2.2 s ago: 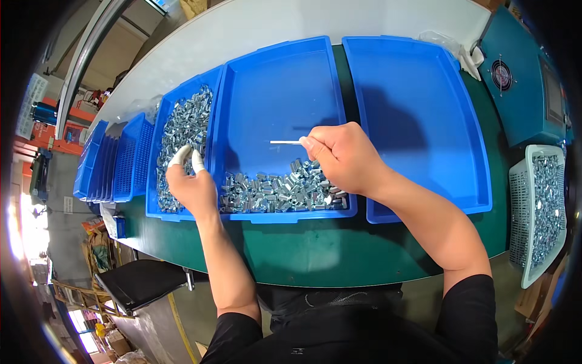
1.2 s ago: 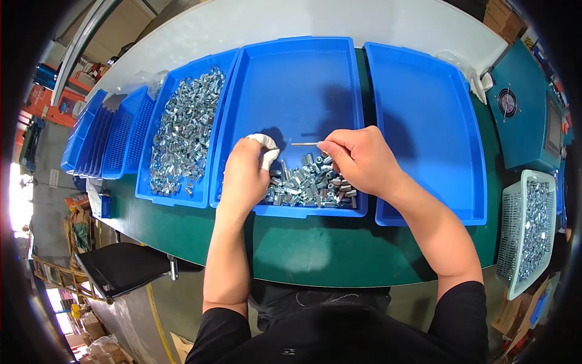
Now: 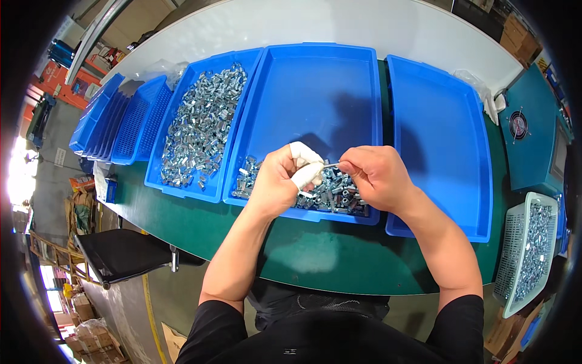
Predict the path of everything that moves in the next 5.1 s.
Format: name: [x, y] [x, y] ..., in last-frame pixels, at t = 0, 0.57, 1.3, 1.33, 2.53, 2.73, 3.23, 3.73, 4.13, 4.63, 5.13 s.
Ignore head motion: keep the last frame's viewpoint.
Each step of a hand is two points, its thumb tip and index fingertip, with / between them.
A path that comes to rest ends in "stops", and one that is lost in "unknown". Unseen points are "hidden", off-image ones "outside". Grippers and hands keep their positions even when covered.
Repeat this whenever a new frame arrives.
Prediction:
thin metal gauge rod: [331, 166] [319, 170] [328, 148] [328, 147] [331, 170] [326, 174] [336, 142] [331, 138] [330, 141] [323, 152] [328, 162]
silver coupling nut: hidden hidden hidden hidden hidden hidden hidden hidden [308, 163] [300, 148] [313, 163]
left hand: [320, 167]/[320, 163] [325, 173]/[325, 163] [299, 168]/[297, 160] [298, 168]/[296, 161] [324, 173]/[322, 167] [328, 176]/[326, 171] [249, 132]/[249, 129] [326, 186]/[341, 170] [305, 170]/[304, 162] [299, 152]/[299, 135] [311, 159]/[308, 156]
right hand: [343, 164]/[348, 168] [336, 165]/[342, 180] [348, 147]/[356, 161] [347, 148]/[355, 162] [338, 168]/[350, 173] [339, 171]/[349, 184] [351, 145]/[357, 165] [349, 139]/[354, 158] [348, 141]/[353, 160] [342, 151]/[351, 166] [343, 161]/[351, 169]

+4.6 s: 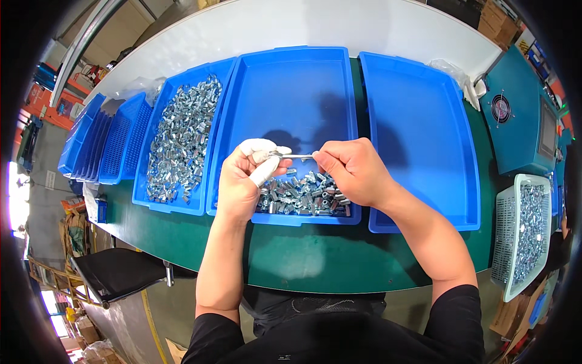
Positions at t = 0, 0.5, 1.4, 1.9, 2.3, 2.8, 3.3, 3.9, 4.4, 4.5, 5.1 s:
thin metal gauge rod: [298, 157] [305, 166] [299, 177] [298, 157] [299, 156] [301, 156] [304, 160] [300, 172] [302, 154] [303, 153] [300, 159]
silver coupling nut: [276, 155] [290, 168] [301, 177] hidden hidden hidden hidden hidden hidden hidden hidden
silver coupling nut: hidden hidden hidden hidden [280, 158] [277, 156] [290, 159] [304, 171] hidden hidden hidden
left hand: [275, 159]/[274, 142] [288, 165]/[284, 161] [305, 178]/[301, 167] [239, 146]/[235, 130] [276, 163]/[284, 143] [280, 155]/[278, 146] [284, 159]/[282, 149] [307, 180]/[305, 172] [243, 147]/[237, 134] [280, 163]/[281, 151] [277, 158]/[277, 147]
right hand: [317, 154]/[328, 168] [319, 164]/[328, 171] [312, 171]/[327, 190] [319, 153]/[329, 170] [317, 154]/[327, 171] [319, 156]/[329, 170] [320, 156]/[331, 170] [316, 171]/[329, 188] [322, 149]/[331, 170] [321, 151]/[330, 170] [319, 156]/[329, 171]

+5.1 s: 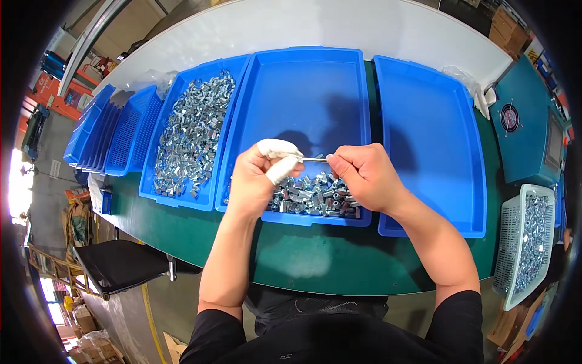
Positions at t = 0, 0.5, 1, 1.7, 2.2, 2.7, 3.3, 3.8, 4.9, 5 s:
thin metal gauge rod: [313, 159] [316, 178] [324, 142] [318, 144] [315, 156] [321, 166] [314, 173] [304, 169] [327, 110] [328, 111]
silver coupling nut: [293, 157] [318, 178] hidden hidden hidden hidden hidden hidden hidden hidden
silver coupling nut: hidden hidden hidden [291, 147] [298, 156] [308, 166] [318, 174] [309, 169] hidden hidden
left hand: [290, 157]/[291, 146] [317, 182]/[313, 177] [224, 132]/[214, 124] [291, 151]/[289, 139] [295, 156]/[294, 145] [304, 162]/[304, 158] [319, 174]/[316, 169] [305, 168]/[302, 165] [329, 182]/[333, 164] [340, 186]/[347, 164]
right hand: [332, 157]/[341, 173] [329, 173]/[342, 187] [341, 142]/[346, 164] [336, 144]/[341, 164] [333, 155]/[340, 169] [334, 164]/[345, 171] [330, 168]/[342, 183] [323, 168]/[338, 181] [347, 112]/[347, 142] [347, 113]/[347, 142]

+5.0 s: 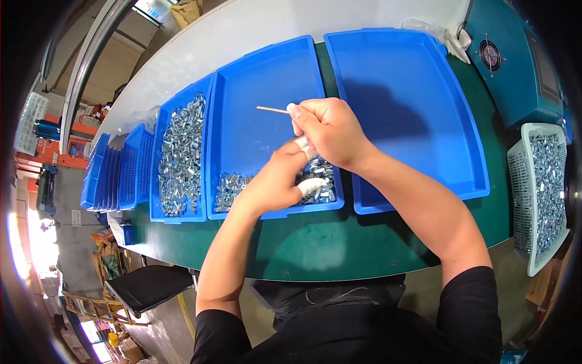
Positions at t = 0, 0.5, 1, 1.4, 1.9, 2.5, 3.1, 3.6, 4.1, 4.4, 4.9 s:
thin metal gauge rod: [274, 110] [273, 111] [272, 112] [272, 114] [272, 114] [276, 114] [271, 116] [276, 116] [274, 123] [276, 135] [283, 140]
handful of silver coupling nuts: [316, 177] [314, 185] [315, 181] [312, 183] [318, 181] [313, 184] [248, 178] [261, 158] [264, 165] hidden hidden
left hand: [315, 175]/[317, 152] [321, 197]/[323, 180] [324, 194]/[318, 172] [322, 191]/[321, 165] [319, 192]/[320, 167] [318, 193]/[316, 180] [255, 185]/[258, 172] [276, 161]/[280, 141] [277, 167]/[279, 152] [280, 157]/[279, 145] [263, 152]/[260, 138]

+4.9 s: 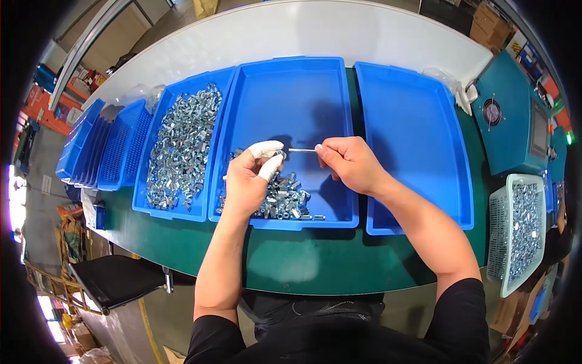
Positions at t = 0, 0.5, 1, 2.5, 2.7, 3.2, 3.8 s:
thin metal gauge rod: [303, 150] [297, 149] [290, 167] [289, 161] [285, 165] [286, 167] [298, 177]
silver coupling nut: [277, 155] [273, 157] [278, 168] hidden hidden hidden hidden
silver coupling nut: hidden hidden hidden hidden hidden [264, 165] [292, 177]
left hand: [279, 158]/[279, 144] [274, 160]/[272, 150] [282, 170]/[279, 161] [233, 152]/[226, 140] [258, 174]/[262, 161] [259, 163]/[258, 158] [293, 180]/[290, 174]
right hand: [316, 148]/[326, 167] [310, 146]/[321, 167] [305, 162]/[315, 173] [305, 160]/[316, 178] [304, 163]/[313, 180] [304, 166]/[311, 182] [303, 172]/[312, 186]

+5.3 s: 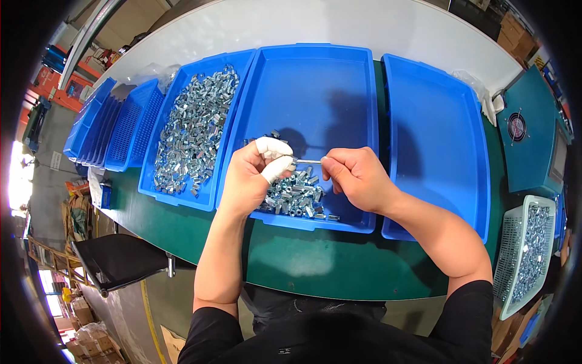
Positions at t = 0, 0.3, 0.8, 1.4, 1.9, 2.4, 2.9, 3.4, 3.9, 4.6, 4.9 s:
thin metal gauge rod: [308, 161] [316, 171] [309, 168] [305, 164] [305, 162] [311, 160] [306, 176] [305, 164] [305, 162] [309, 172] [311, 175]
silver coupling nut: [290, 159] [310, 172] hidden hidden hidden hidden hidden hidden hidden hidden hidden
silver coupling nut: hidden hidden hidden hidden [279, 153] [297, 161] [309, 176] hidden hidden hidden hidden
silver coupling nut: hidden hidden hidden hidden hidden hidden hidden hidden [275, 155] [296, 173] [298, 174]
left hand: [288, 161]/[287, 151] [305, 170]/[300, 166] [292, 168]/[288, 160] [265, 172]/[264, 162] [276, 152]/[275, 136] [294, 162]/[289, 154] [310, 181]/[304, 173] [226, 132]/[218, 124] [275, 160]/[271, 150] [296, 174]/[295, 169] [301, 170]/[305, 154]
right hand: [324, 160]/[329, 179] [322, 167]/[330, 182] [322, 164]/[332, 186] [323, 162]/[331, 183] [324, 160]/[330, 181] [325, 157]/[331, 178] [321, 170]/[331, 192] [323, 160]/[329, 183] [324, 159]/[329, 181] [322, 168]/[327, 179] [324, 174]/[328, 178]

